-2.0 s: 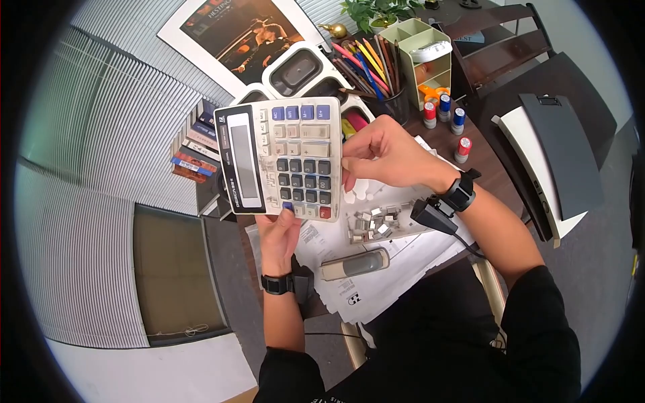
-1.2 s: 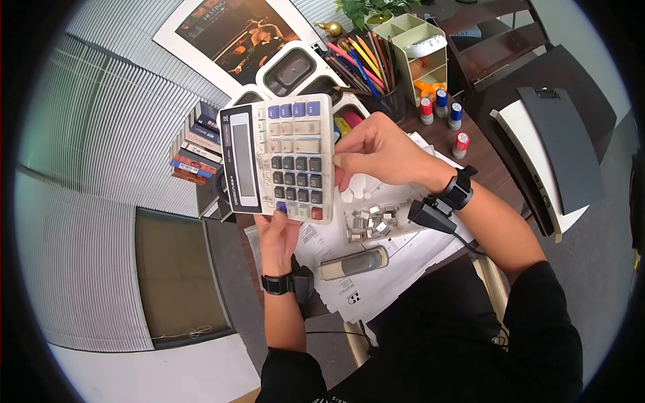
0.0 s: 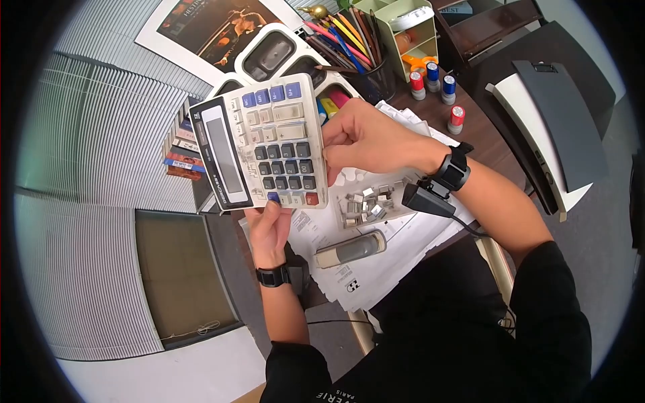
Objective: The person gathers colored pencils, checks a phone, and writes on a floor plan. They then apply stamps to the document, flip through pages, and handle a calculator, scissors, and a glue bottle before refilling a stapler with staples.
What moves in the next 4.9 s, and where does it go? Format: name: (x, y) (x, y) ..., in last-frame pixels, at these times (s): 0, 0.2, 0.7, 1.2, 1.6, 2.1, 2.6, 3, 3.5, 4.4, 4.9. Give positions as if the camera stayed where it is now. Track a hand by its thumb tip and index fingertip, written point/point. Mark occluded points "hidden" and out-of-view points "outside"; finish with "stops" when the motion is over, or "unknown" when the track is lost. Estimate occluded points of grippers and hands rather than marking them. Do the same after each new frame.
white desktop calculator: (260, 146) (262, 144) (275, 141) (282, 141) (250, 167) (260, 197) (258, 209) (262, 205) (264, 218) (268, 245) (264, 250)
left hand: (270, 204)/(257, 164) (268, 204)/(256, 165) (265, 211)/(257, 164) (236, 215)/(240, 166) (250, 195)/(233, 166) (261, 201)/(247, 176) (241, 196)/(249, 185) (246, 197)/(250, 183) (248, 200)/(244, 186) (234, 232)/(238, 231) (230, 232)/(239, 235)
right hand: (322, 159)/(318, 172) (321, 154)/(318, 169) (323, 130)/(318, 156) (331, 120)/(326, 150) (331, 187)/(332, 183) (333, 194)/(337, 187) (333, 207)/(322, 196) (322, 213)/(305, 183) (324, 223)/(292, 193) (341, 253)/(273, 211) (337, 256)/(276, 218)

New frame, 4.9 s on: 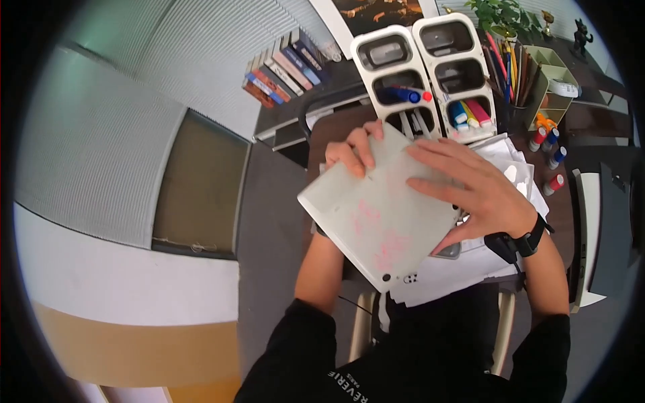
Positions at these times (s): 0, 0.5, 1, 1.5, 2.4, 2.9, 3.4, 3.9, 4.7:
white desktop calculator: (380, 207) (362, 200) (364, 200) (359, 200) stops
left hand: (353, 171)/(353, 179) (335, 182)/(334, 165) (330, 175)/(330, 168) (320, 179)/(329, 169) (323, 183)/(331, 170) (323, 180)/(334, 175) (322, 178)/(331, 172) (319, 178)/(329, 172) (323, 174)/(333, 173)
right hand: (442, 246)/(417, 184) (437, 230)/(434, 197) (436, 226)/(437, 195) (435, 224)/(435, 191) (434, 218)/(436, 189) (433, 220)/(439, 193) (433, 217)/(437, 188) (433, 215)/(434, 186) (433, 213)/(439, 190)

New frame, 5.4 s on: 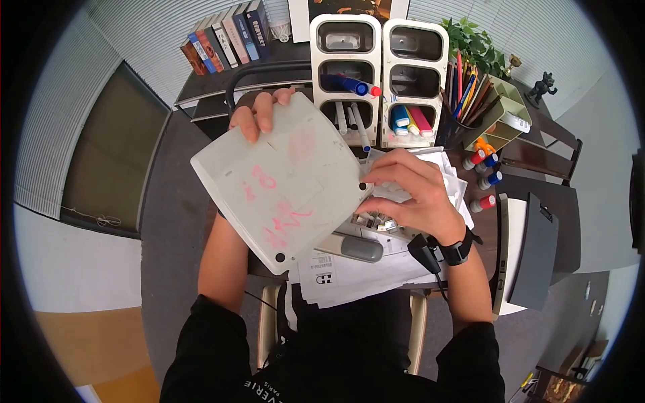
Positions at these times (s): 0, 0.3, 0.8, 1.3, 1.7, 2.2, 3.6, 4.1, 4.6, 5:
white desktop calculator: (281, 181) (281, 181) (282, 183) (282, 187) (278, 189) (266, 186) (312, 184) (316, 185) stops
left hand: (243, 152)/(251, 146) (241, 154)/(250, 144) (249, 156)/(253, 145) (256, 157)/(255, 153) (246, 160)/(262, 154) (233, 166)/(249, 159) (267, 151)/(265, 146) (278, 149)/(266, 148) (267, 129)/(270, 141) (254, 124)/(247, 144)
right hand: (363, 208)/(371, 181) (364, 208)/(369, 180) (364, 207)/(371, 181) (365, 209)/(370, 189) (370, 201)/(371, 194) (375, 200)/(369, 192) (382, 179)/(362, 188) (374, 191)/(361, 193) (387, 194)/(361, 200) (383, 202)/(360, 202)

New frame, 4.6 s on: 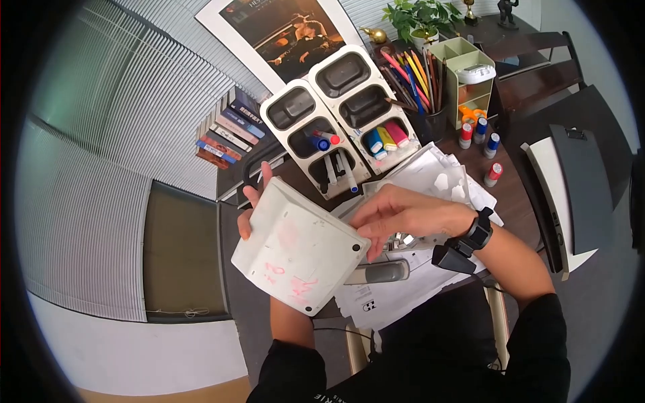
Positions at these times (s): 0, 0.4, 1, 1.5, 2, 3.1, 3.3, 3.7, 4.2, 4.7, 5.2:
white desktop calculator: (299, 247) (301, 246) (306, 258) (213, 189) (259, 194) (281, 187) (281, 185) (284, 189) (277, 189) stops
left hand: (258, 222)/(259, 231) (253, 219)/(252, 235) (269, 217)/(262, 194) (195, 203)/(179, 192) (242, 188)/(233, 182) (269, 176)/(256, 163) (268, 175)/(254, 162) (273, 178)/(260, 162) (328, 207)/(330, 196) (384, 249)/(396, 235) (324, 203)/(332, 204)
right hand: (360, 230)/(350, 240) (360, 237)/(350, 241) (368, 217)/(353, 216) (384, 151)/(364, 169) (408, 133)/(398, 153) (413, 126)/(404, 145) (412, 128)/(403, 146) (419, 123)/(408, 139) (408, 131)/(403, 148) (384, 183)/(393, 180) (389, 165)/(393, 172)

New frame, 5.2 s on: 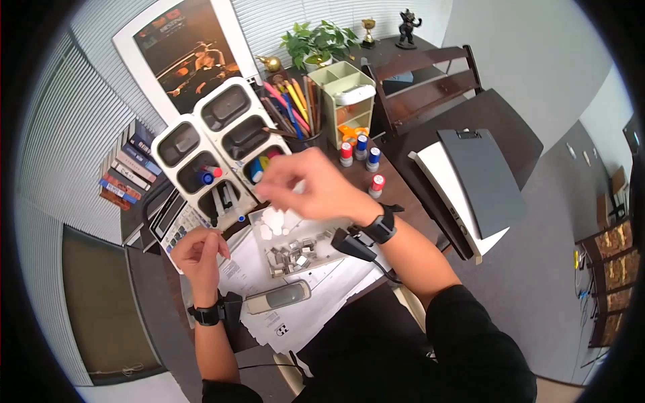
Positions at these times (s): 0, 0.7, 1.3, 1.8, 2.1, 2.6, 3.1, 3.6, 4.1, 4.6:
dark gray clipboard folder: (482, 181) (482, 181) (482, 181) (482, 181) (482, 181) (482, 180) (488, 174) (480, 195) (474, 181) (474, 174)
left hand: (214, 235)/(221, 236) (191, 224)/(208, 225) (188, 225)/(204, 224) (185, 224)/(201, 222) (186, 225)/(202, 224) (185, 225)/(201, 224) (188, 224)/(203, 222) stops
right hand: (266, 192)/(270, 197) (382, 119)/(378, 118) (378, 194)/(377, 170) (377, 196)/(375, 182) (378, 200)/(375, 178) (473, 229)/(489, 212) (501, 225)/(505, 215) (482, 251)/(483, 240) (475, 237)/(478, 224) (473, 225)/(476, 214)

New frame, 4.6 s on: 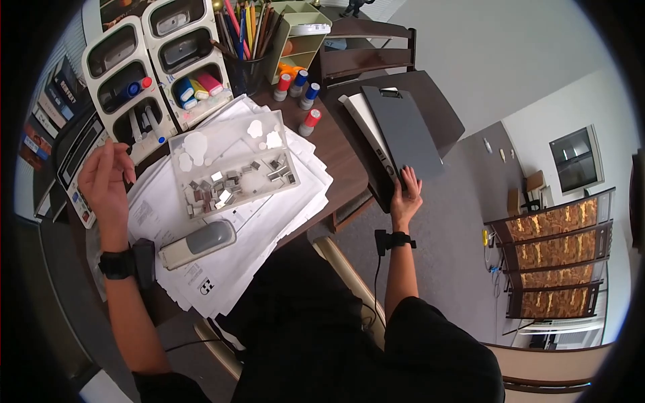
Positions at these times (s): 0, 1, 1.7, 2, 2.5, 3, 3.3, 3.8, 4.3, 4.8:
dark gray clipboard folder: (402, 133) (413, 131) (433, 129) (345, 134) (350, 241) (396, 245) (414, 251) (422, 248) (423, 238) (403, 229)
left hand: (104, 146)/(122, 142) (101, 146)/(118, 145) (118, 172)/(134, 155) (327, 288)/(286, 185) (375, 340)/(316, 270) (431, 304)/(403, 233) (393, 296)/(381, 241) (403, 318)/(422, 279) (418, 308)/(438, 276) (394, 302)/(409, 284)
right hand: (399, 179)/(403, 169) (422, 180)/(424, 167) (436, 208)/(434, 201) (407, 216)/(397, 200) (351, 246)/(333, 233) (354, 235)/(329, 231) (370, 241)/(348, 234) (392, 237)/(372, 228) (413, 241)/(396, 230) (409, 256)/(395, 244)

